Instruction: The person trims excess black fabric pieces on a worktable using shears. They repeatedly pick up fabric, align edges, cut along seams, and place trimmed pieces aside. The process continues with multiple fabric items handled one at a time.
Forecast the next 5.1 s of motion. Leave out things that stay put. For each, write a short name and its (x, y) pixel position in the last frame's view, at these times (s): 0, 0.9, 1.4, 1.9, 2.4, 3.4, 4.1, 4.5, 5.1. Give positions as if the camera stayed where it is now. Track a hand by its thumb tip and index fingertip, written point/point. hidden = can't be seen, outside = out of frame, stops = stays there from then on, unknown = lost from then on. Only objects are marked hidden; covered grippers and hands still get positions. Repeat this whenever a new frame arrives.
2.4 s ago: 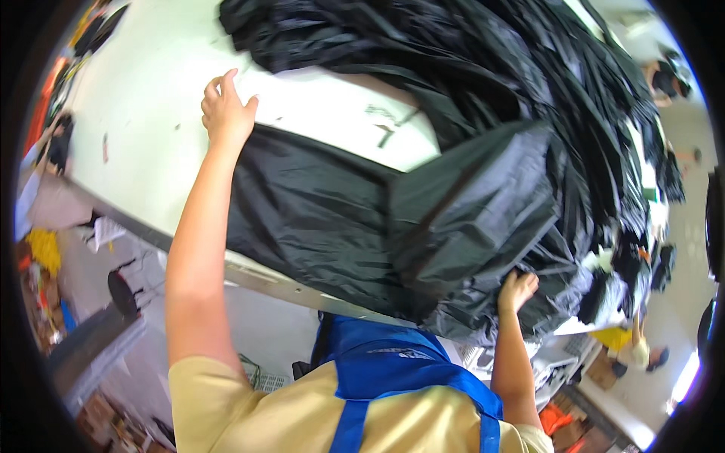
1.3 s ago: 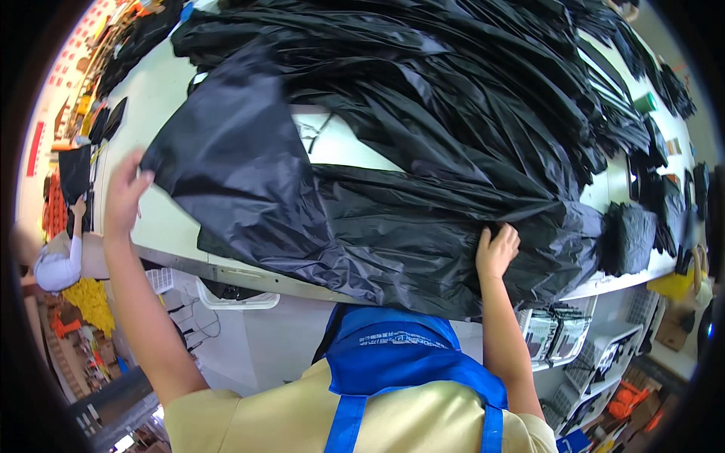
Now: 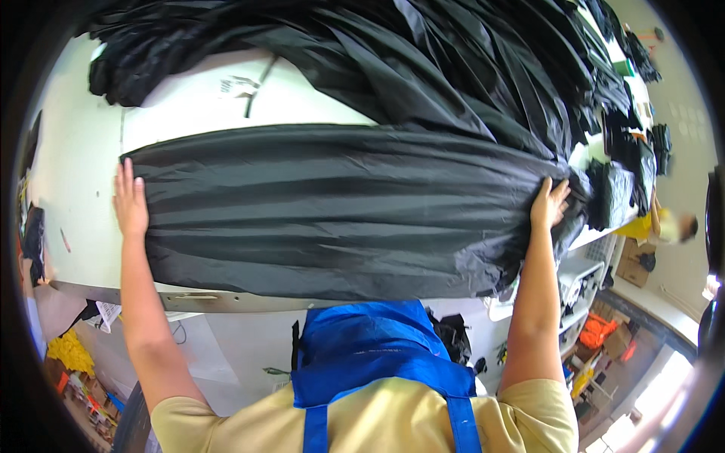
black nylon pants: (351, 210) (434, 207) (440, 210) (388, 212) (362, 207) (434, 208) (467, 205) (476, 207) (480, 212)
left hand: (141, 180)/(130, 161) (397, 288)/(419, 268) (397, 284)/(413, 270) (366, 295)/(380, 274) (153, 266)/(153, 255) (435, 233)/(449, 204) (426, 234)/(443, 206) (431, 233)/(444, 203) (431, 230)/(442, 199)
right hand: (546, 179)/(568, 182) (511, 281)/(511, 263) (527, 268)/(522, 256) (520, 282)/(514, 275) (526, 256)/(519, 242) (560, 258)/(567, 230) (573, 195)/(577, 195) (590, 227)/(592, 224) (577, 194)/(576, 184)

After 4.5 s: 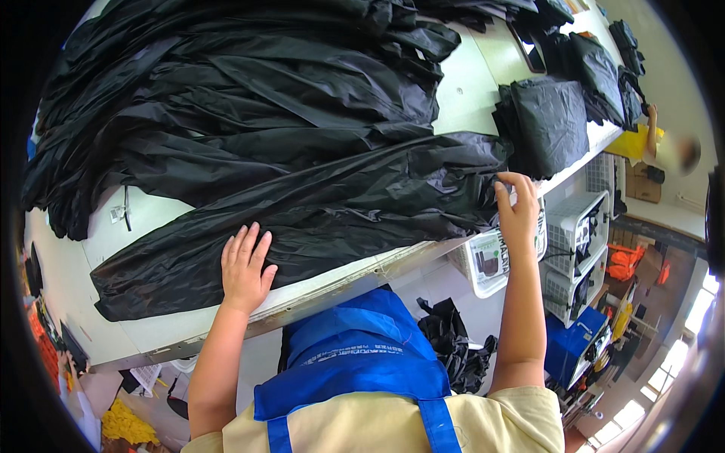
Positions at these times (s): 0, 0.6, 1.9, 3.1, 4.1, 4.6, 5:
black nylon pants: (323, 217) (337, 218) (341, 224) (378, 210) (378, 213) (389, 221) (391, 227)
red-handled thread snips: hidden (461, 142) (437, 197) (448, 206) (431, 202) (452, 203) (456, 224)
left hand: (274, 264)/(269, 235) (271, 262)/(265, 232) (393, 212)/(389, 210) (402, 221)/(397, 215) (404, 204)/(400, 207) (376, 206)/(384, 197) (381, 226)/(392, 208)
right hand: (497, 183)/(501, 177) (466, 144)/(463, 131) (431, 212)/(433, 194) (443, 219)/(447, 203) (431, 215)/(434, 202) (455, 206)/(459, 198) (455, 230)/(457, 205)

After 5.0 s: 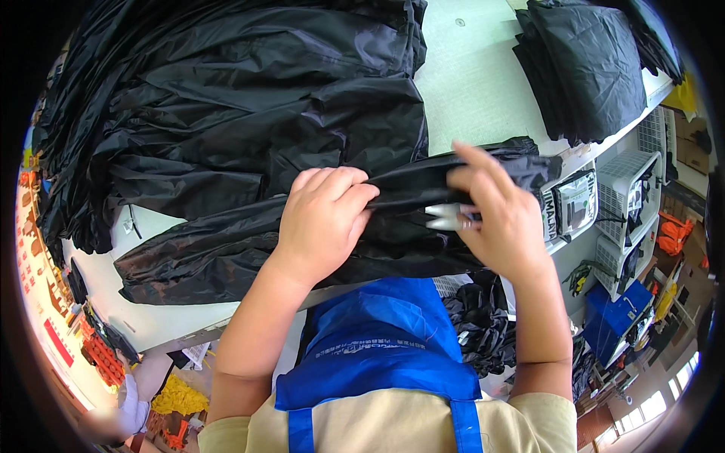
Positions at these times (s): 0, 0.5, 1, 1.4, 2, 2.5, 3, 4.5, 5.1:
black nylon pants: (368, 221) (363, 246) (360, 245) (354, 244) (355, 244) (328, 247) (339, 233) (201, 276) (236, 250)
red-handled thread snips: (453, 217) (459, 299) (419, 235) (395, 230) (407, 223) (483, 130) (503, 73) stops
left hand: (362, 216)/(371, 194) (373, 264)/(374, 271) (371, 259)/(362, 283) (375, 259)/(364, 282) (374, 257)/(365, 280) (370, 243)/(369, 244) (368, 220)/(353, 196) (306, 317)/(298, 304) (215, 290)/(206, 292)
right hand: (462, 217)/(460, 185) (472, 269)/(458, 260) (416, 250)/(435, 234) (399, 231)/(416, 222) (399, 234)/(416, 219) (462, 149)/(481, 133) (514, 273)/(511, 215) (233, 335)/(203, 307) (417, 241)/(423, 224)

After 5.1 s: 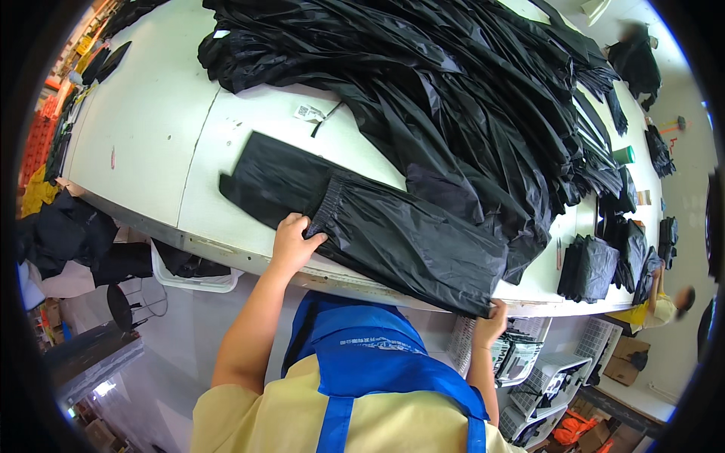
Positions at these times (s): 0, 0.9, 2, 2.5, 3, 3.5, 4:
black nylon pants: (379, 232) (372, 233) (355, 225) (393, 249) (379, 232) (341, 222) (331, 209)
red-handled thread snips: (558, 254) (558, 254) hidden hidden hidden (320, 170) (339, 139)
left hand: (326, 240)/(310, 233) (284, 207)/(271, 194) (284, 172)/(283, 174) (265, 173)/(268, 177) (284, 173)/(286, 176) (299, 171)/(302, 175) (257, 168)/(255, 167)
right hand: (479, 309)/(489, 300) (497, 315)/(502, 296) (550, 245)/(552, 237) (560, 256)/(567, 250) (570, 251)/(571, 253) (331, 182)/(330, 163) (339, 154)/(342, 134)

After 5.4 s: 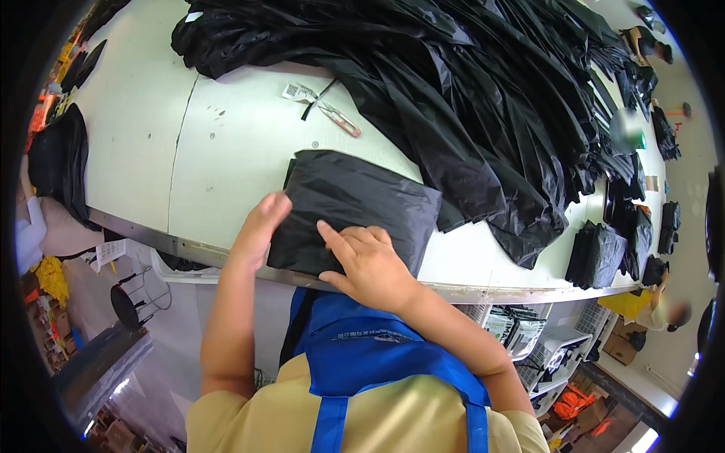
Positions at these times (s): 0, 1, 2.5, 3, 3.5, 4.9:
black nylon pants: (357, 213) (635, 198) (600, 254) stops
red-handled thread snips: (339, 119) (339, 119) (306, 142) (253, 101) stops
black nylon pants with white label: hidden hidden hidden (393, 6) (478, 164) (527, 346)
left hand: (290, 196)/(307, 198) (616, 175)/(602, 148) (306, 137)/(291, 121) (288, 141)/(266, 125) (467, 250)/(483, 200) (516, 398)/(556, 282)
right hand: (338, 270)/(343, 210) (617, 297)/(611, 273) outside (394, 18)/(420, 22) (486, 288)/(515, 257) (550, 367)/(566, 365)

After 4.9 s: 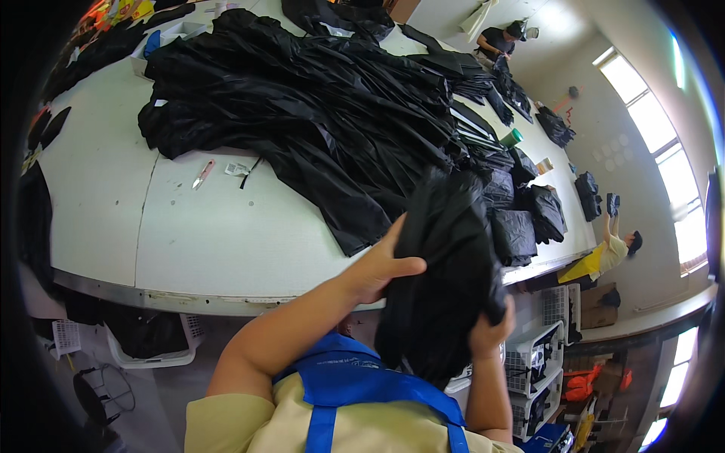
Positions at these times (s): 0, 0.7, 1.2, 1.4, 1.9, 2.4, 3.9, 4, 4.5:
red-handled thread snips: (203, 174) (203, 174) (203, 174) (203, 174) (203, 174) hidden (373, 303) (366, 280) (338, 243)
black nylon pants with white label: (442, 277) (358, 291) (381, 325) (380, 317) (333, 320) (263, 314) (304, 324) (312, 333) (306, 318)
left hand: (429, 271)/(428, 216) (283, 289)/(274, 282) (375, 395)/(355, 352) (341, 344)/(346, 327) (314, 337)/(304, 326) (275, 337)/(251, 336) (294, 368)/(300, 356) (292, 374)/(300, 369) (297, 353)/(293, 354)
right hand: (489, 306)/(500, 294) (436, 271)/(438, 266) (432, 316)/(428, 319) (427, 318)/(426, 314) (319, 233)/(316, 230) (212, 183)/(209, 179) (365, 313)/(361, 305) (359, 288)/(360, 290) (367, 308)/(349, 292)

